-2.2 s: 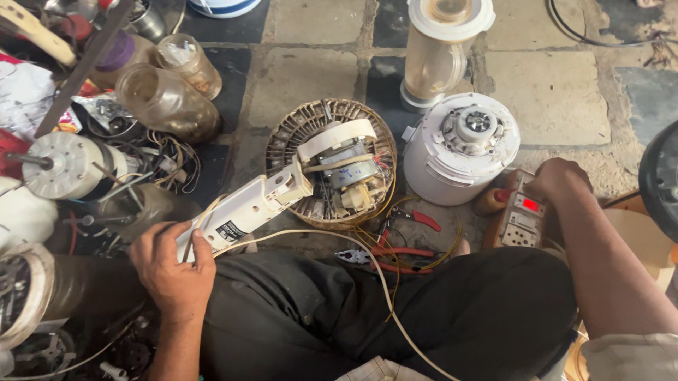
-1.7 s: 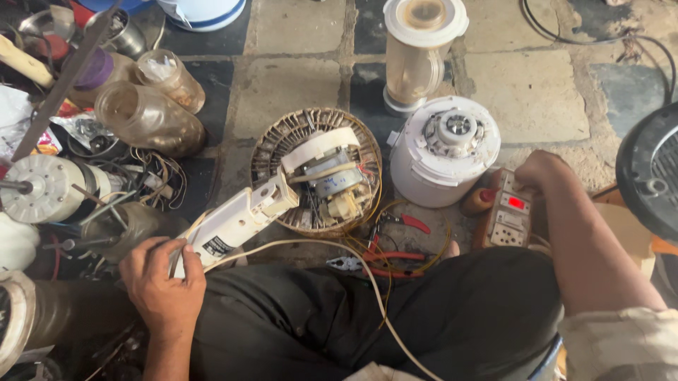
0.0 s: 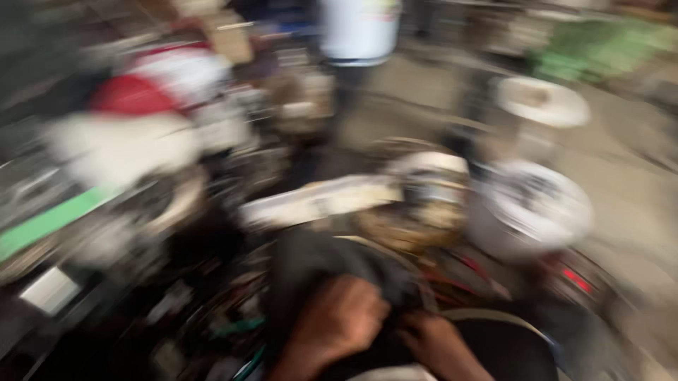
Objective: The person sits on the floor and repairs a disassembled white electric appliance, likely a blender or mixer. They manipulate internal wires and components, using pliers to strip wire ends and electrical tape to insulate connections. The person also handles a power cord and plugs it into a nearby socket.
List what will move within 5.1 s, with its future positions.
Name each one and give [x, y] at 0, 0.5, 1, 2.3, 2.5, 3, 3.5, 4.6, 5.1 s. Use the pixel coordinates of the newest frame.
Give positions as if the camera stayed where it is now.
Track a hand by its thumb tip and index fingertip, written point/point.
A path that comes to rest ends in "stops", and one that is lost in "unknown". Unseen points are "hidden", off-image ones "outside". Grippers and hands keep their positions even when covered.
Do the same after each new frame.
black electrical tape roll: hidden hidden hidden hidden hidden hidden hidden [189, 291] [434, 250]
white power cord with plug and blue taped splice: [498, 317] hidden hidden hidden hidden hidden hidden [464, 263] [464, 263]
left hand: [376, 309]/[367, 304] [390, 304]/[396, 284] [398, 288]/[399, 284] [385, 309]/[385, 293] [340, 298]/[340, 287] [229, 369]/[182, 370] [165, 327]/[133, 339] [180, 286]/[173, 274] [433, 242]/[434, 244]

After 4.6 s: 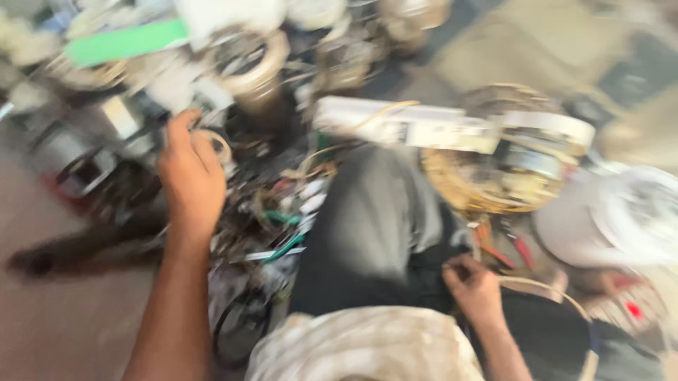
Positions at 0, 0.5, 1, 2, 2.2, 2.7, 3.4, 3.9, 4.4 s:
black electrical tape roll: [213, 148] [503, 230] [456, 272] [439, 284] stops
left hand: [205, 139]/[202, 122] [525, 220]/[523, 222] [462, 254]/[458, 254] [573, 193]/[576, 188] [569, 193]/[575, 189] [572, 199]/[571, 190] [570, 200]/[575, 192] [572, 201]/[574, 193] [568, 204]/[573, 195]
right hand: [447, 268]/[448, 265] [511, 258]/[521, 241] [471, 283]/[477, 281] [578, 217]/[595, 208] [577, 218]/[589, 202] [555, 222]/[551, 223] [568, 213]/[584, 205] [567, 224]/[553, 223] [563, 215]/[572, 216]

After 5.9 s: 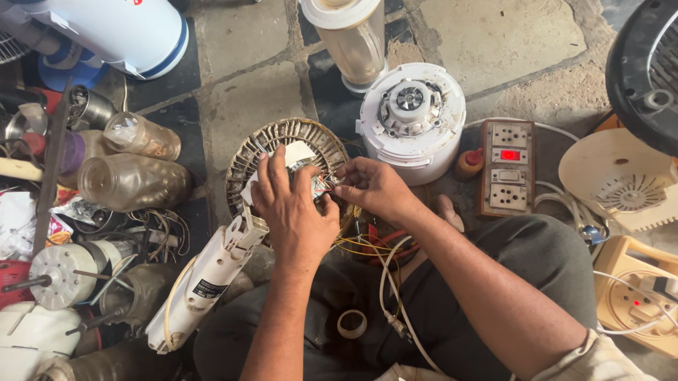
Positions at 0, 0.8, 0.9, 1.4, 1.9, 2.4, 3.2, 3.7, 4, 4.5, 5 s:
white fan with exposed motor and round grille: [254, 217] [248, 216] [249, 217] [240, 227] [236, 230] [236, 230] [237, 228] [235, 228] [235, 229] [234, 232] [228, 243]
left hand: [327, 195]/[315, 173] [317, 170]/[314, 170] [319, 171]/[313, 169] [323, 192]/[313, 186] [323, 199]/[311, 197] [316, 190]/[313, 193] [323, 194]/[313, 188] [319, 189]/[313, 186] [319, 189]/[313, 187] [317, 188]/[311, 186] [289, 203]/[279, 197]
right hand: [338, 191]/[338, 177] [339, 176]/[342, 177] [339, 175]/[342, 176] [328, 163]/[326, 158] [325, 184]/[319, 172] [322, 176]/[322, 178] [328, 177]/[330, 173] [333, 172]/[332, 171] [328, 178]/[330, 172] [320, 184]/[318, 176] [323, 174]/[328, 166]

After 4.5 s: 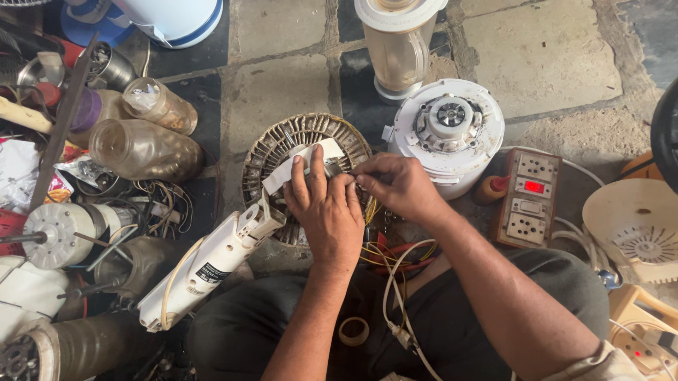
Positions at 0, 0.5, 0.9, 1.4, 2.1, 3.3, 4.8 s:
black electrical tape roll: [353, 331] [353, 331] [358, 316] [377, 289] [384, 308] [380, 324] [398, 258]
left hand: [355, 184]/[348, 181] [326, 195]/[318, 187] [240, 279]/[229, 270] [329, 337]/[321, 301] [346, 359]/[343, 323] [287, 211]/[270, 190] [294, 367]/[289, 353]
right hand: [359, 181]/[356, 173] [365, 171]/[369, 164] [370, 343]/[353, 331] [378, 330]/[373, 317] [380, 352]/[384, 343] [383, 363]/[377, 344] [389, 296]/[385, 282]

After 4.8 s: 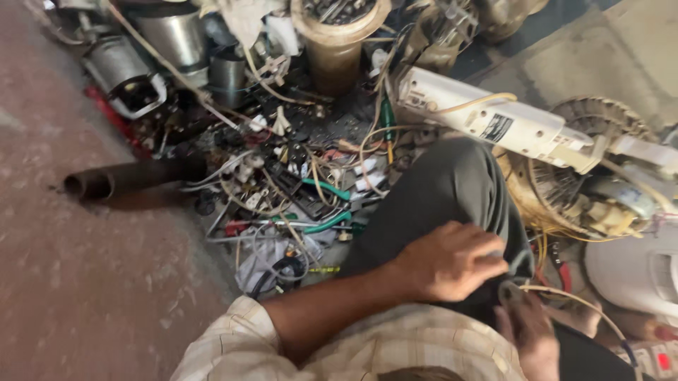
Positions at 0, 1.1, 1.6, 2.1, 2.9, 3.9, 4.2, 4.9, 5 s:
black electrical tape roll: [512, 295] outside [562, 357] [641, 380] [619, 362] outside outside [627, 374] [624, 373]
left hand: [500, 283]/[511, 273] [492, 371]/[488, 365] [537, 351]/[547, 335] outside [648, 366]/[640, 343] outside outside outside outside
right hand: [502, 310]/[512, 300] outside [557, 377]/[553, 361] outside outside/[589, 363] outside/[636, 380] outside/[650, 349] outside/[625, 343] outside/[620, 342]

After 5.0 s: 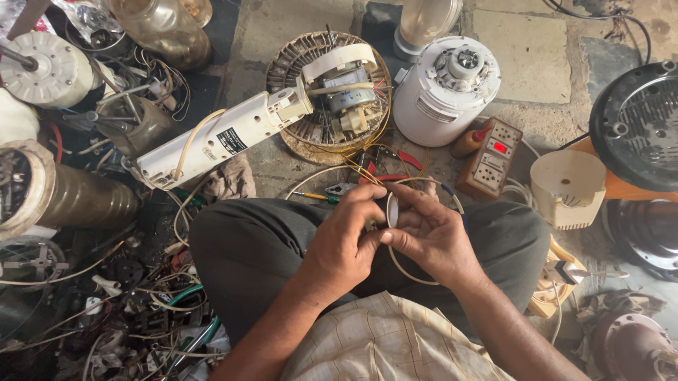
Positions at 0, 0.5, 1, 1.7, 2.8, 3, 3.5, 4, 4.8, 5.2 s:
black electrical tape roll: [389, 211] [390, 212] [389, 212] [386, 205] [375, 217] [374, 223] [372, 233] hidden hidden hidden
left hand: [389, 232]/[380, 216] [386, 231]/[378, 222] [386, 234]/[377, 225] [366, 209]/[364, 186] [357, 209]/[347, 205] [347, 200]/[338, 199] [350, 216]/[363, 233] [327, 172]/[322, 184] [386, 174]/[388, 77] [378, 85]/[382, 82]
right hand: [386, 236]/[389, 186] [385, 238]/[389, 189] [388, 237]/[391, 191] [401, 221]/[399, 197] [373, 245]/[380, 231] [378, 249]/[381, 241] [385, 230]/[376, 198] [340, 190]/[334, 193] [397, 166]/[394, 170] [406, 81]/[403, 84]

